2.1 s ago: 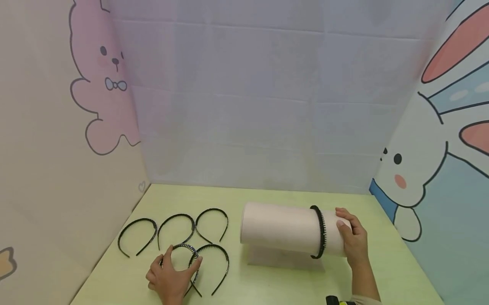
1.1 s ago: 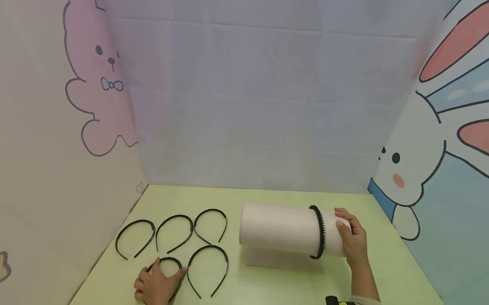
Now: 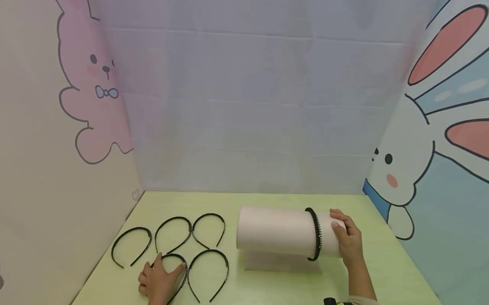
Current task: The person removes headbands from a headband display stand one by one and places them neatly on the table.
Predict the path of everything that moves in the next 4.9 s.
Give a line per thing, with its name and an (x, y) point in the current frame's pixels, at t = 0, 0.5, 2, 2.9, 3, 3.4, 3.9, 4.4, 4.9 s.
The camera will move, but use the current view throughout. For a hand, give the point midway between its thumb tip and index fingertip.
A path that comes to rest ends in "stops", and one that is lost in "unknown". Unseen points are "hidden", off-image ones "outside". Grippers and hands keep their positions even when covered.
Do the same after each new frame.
left hand: (170, 261) (185, 247) (255, 219) (289, 206) (292, 203) (306, 201) (317, 210) (319, 221) (318, 225)

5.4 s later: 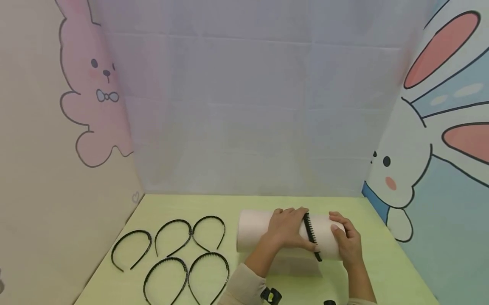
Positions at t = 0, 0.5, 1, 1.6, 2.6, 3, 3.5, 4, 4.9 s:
black toothed headband: (312, 236) (307, 235) (301, 235) (289, 233) (279, 233) (271, 233) (269, 232) (270, 232) (260, 233)
left hand: (313, 228) (309, 228) (303, 229) (291, 231) (279, 231) (273, 232) (270, 231) (272, 233) (264, 235)

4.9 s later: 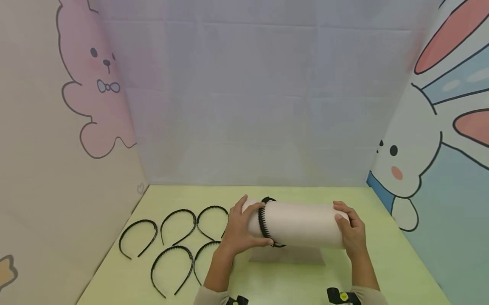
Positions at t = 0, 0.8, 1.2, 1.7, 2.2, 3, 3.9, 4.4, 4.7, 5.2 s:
black toothed headband: (264, 223) (255, 222) (255, 222) (254, 223) (252, 223) (252, 223) (243, 222) stops
left hand: (268, 225) (258, 222) (258, 222) (258, 223) (256, 224) (258, 221) (247, 221) stops

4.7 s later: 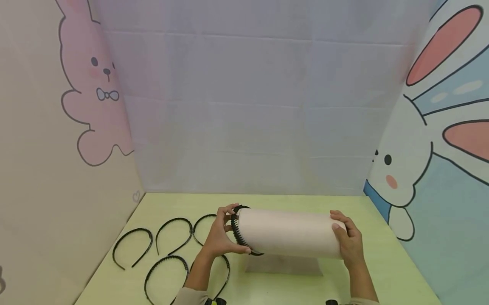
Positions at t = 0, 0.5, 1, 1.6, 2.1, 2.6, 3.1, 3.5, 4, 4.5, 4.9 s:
black toothed headband: (237, 230) (236, 230) (237, 230) (237, 230) (238, 229) (236, 229) (234, 228) (230, 229) (228, 231) (228, 233) (231, 239)
left hand: (241, 231) (241, 231) (241, 227) (242, 225) (242, 224) (239, 225) (238, 223) (235, 223) (233, 226) (232, 228) (234, 233)

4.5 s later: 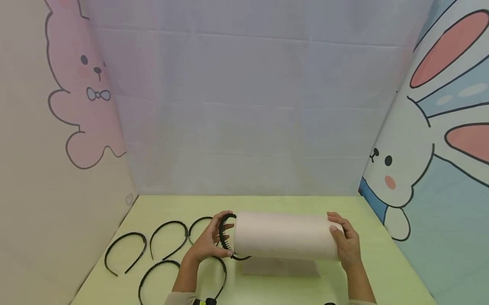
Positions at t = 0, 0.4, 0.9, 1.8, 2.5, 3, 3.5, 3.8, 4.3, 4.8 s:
black toothed headband: (225, 237) (228, 243) (228, 251) (218, 254) (210, 257) (200, 259) (190, 262) (184, 265) (163, 274) (143, 285)
left hand: (230, 232) (231, 237) (226, 239) (212, 244) (206, 246) (197, 245) (190, 246) (184, 249) (163, 258) (143, 269)

